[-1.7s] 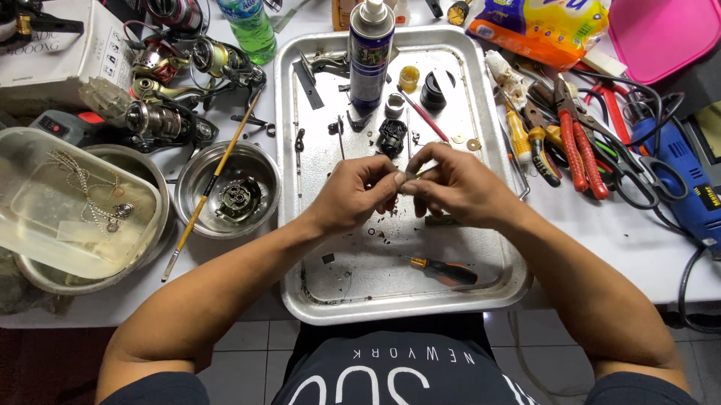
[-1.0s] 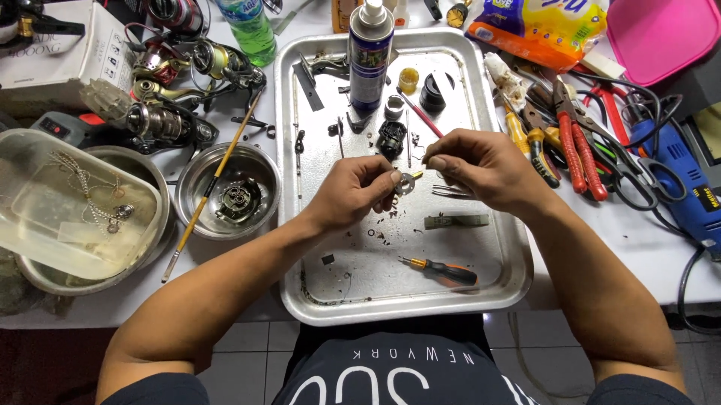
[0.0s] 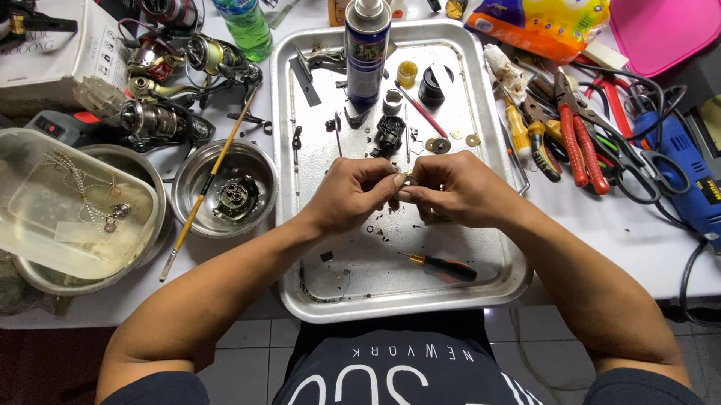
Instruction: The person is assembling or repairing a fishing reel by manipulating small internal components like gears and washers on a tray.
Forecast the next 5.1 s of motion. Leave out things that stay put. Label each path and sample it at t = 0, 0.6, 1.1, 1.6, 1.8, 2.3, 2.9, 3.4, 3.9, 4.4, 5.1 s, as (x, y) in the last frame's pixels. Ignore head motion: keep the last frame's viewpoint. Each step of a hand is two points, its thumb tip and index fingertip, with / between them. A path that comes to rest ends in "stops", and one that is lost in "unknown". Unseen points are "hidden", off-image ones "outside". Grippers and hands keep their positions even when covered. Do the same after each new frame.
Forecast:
flat metal washer: (406, 180) (405, 181) (407, 181) (403, 176) (404, 180) (398, 179) (399, 176) (397, 163) (395, 178) (396, 168) (396, 170)
small piece of sandpaper: (410, 179) (410, 177) (411, 176) (416, 165) (407, 173) (403, 174) (401, 169) hidden hidden hidden (399, 163)
right hand: (401, 197)/(412, 203) (409, 192)/(413, 197) (413, 189)/(413, 196) (419, 171)/(406, 155) (409, 178)/(409, 181) (407, 179)/(409, 189) (405, 170)/(407, 183) (404, 165)/(404, 176) (402, 180)/(400, 192) (399, 162)/(406, 183) (400, 166)/(403, 180)

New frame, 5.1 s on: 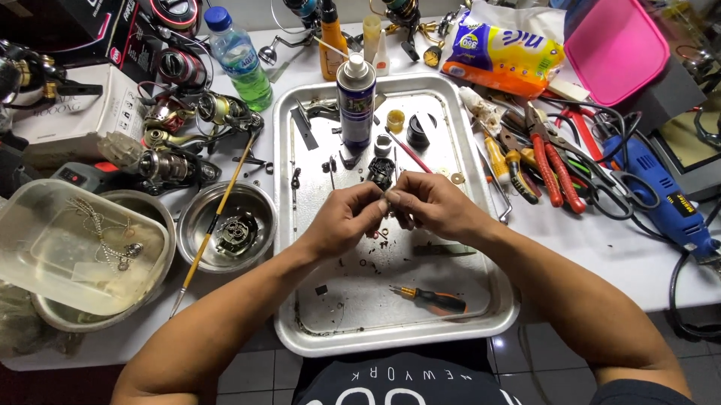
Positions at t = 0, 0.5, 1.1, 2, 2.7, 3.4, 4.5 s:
flat metal washer: (385, 200) (381, 192) (390, 201) (380, 193) (395, 206) (390, 212) (390, 219)
small piece of sandpaper: (388, 195) (397, 183) (393, 196) (420, 170) (399, 196) (387, 203) (389, 210)
left hand: (389, 203)/(390, 214) (377, 192)/(380, 204) (389, 206)/(391, 217) (380, 192)/(383, 203) (392, 208)/(393, 216) (396, 218)/(392, 232) (395, 222)/(388, 234)
right hand: (389, 197)/(392, 209) (407, 184)/(399, 187) (394, 197)/(396, 209) (422, 173)/(417, 168) (401, 192)/(403, 190) (391, 203)/(399, 214) (391, 209)/(402, 227)

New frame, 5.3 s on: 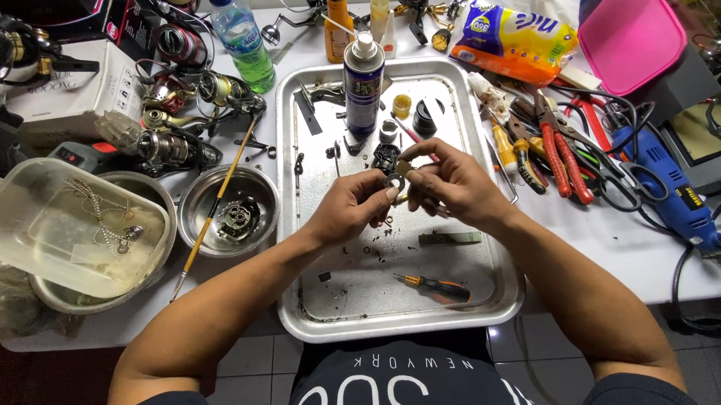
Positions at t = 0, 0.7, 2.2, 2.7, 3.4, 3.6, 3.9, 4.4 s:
flat metal washer: (395, 182) (396, 190) (396, 204) (396, 198) stops
small piece of sandpaper: (404, 169) (393, 174) (394, 195) (396, 191) stops
left hand: (396, 191)/(395, 204) (401, 191)/(399, 206) (406, 208)/(397, 222) (397, 219)/(388, 229) (401, 198)/(395, 213) (407, 205)/(404, 219) (402, 206)/(402, 217) (399, 201)/(390, 215)
right hand: (411, 174)/(400, 160) (401, 179)/(396, 174) (397, 197)/(395, 207) (395, 204)/(404, 215) (403, 188)/(407, 201) (398, 189)/(404, 209) (396, 192)/(410, 212) (402, 191)/(404, 206)

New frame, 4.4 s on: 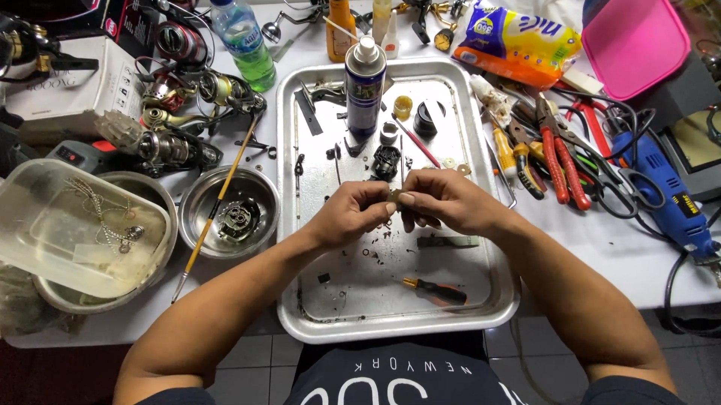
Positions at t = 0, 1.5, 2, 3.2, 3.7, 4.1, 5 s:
flat metal washer: (394, 200) (393, 202) (384, 181) (413, 218) (407, 216) stops
small piece of sandpaper: (394, 195) (395, 193) (411, 172) (425, 214) (419, 214) hidden hidden
left hand: (399, 207)/(389, 221) (404, 209)/(395, 224) (382, 186)/(373, 202) (339, 240)/(326, 224) (211, 209)/(209, 221) (222, 214)/(232, 219) (239, 218)/(232, 216)
right hand: (402, 197)/(403, 212) (395, 195)/(403, 214) (417, 178)/(404, 168) (426, 220)/(426, 217) (404, 209)/(408, 187) (404, 219)/(406, 196) (407, 224)/(409, 203)

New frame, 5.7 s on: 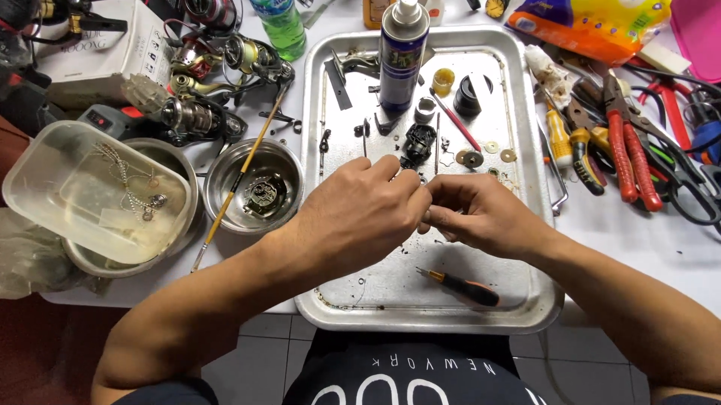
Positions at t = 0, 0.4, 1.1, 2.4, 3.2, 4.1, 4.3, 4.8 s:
small ball bearing: hidden (417, 208) (398, 194) (385, 196) (387, 189) (381, 162) (380, 157) (372, 154)
left hand: (410, 200)/(401, 206) (415, 218)/(417, 202) (398, 199)/(398, 182) (383, 201)/(371, 150) (385, 195)/(372, 148) (377, 168)/(358, 128) (379, 164)/(360, 125) (372, 159)/(362, 122)
right hand: (418, 213)/(422, 225) (426, 210)/(418, 205) (419, 250)/(415, 210) (412, 289)/(406, 205) (416, 287)/(414, 182) (476, 149)/(486, 112) (493, 140)/(497, 163) (528, 102)/(533, 98)

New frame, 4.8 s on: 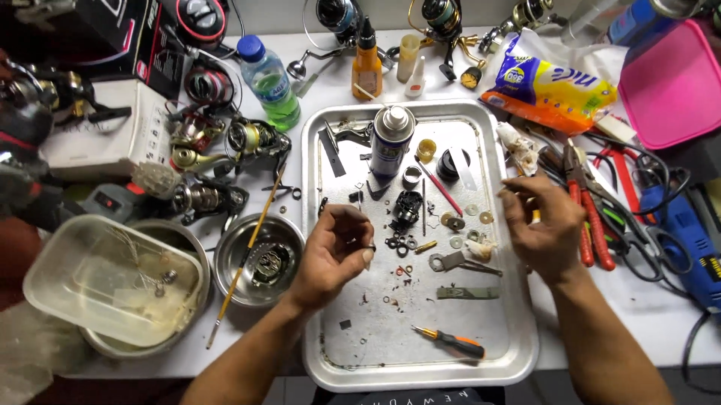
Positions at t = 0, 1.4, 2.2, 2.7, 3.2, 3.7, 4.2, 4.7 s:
small ball bearing: (372, 247) (386, 266) (386, 264) (379, 256) (378, 260) (385, 264) (398, 284) (392, 278)
black metal pliers: hidden hidden hidden hidden (627, 217) (648, 210) (469, 230) (477, 258)
left hand: (372, 252)/(362, 218) (384, 274)/(385, 264) (381, 273)/(383, 257) (379, 262)/(382, 248) (374, 267)/(387, 247) (378, 272)/(391, 253) (394, 289)/(407, 279) (391, 292)/(391, 263)
right hand: (502, 191)/(506, 187) (568, 216)/(577, 191) (631, 194)/(629, 177) (594, 192)/(602, 172) (603, 194)/(612, 175) (645, 190)/(665, 177) (486, 243)/(491, 216) (484, 270)/(489, 246)

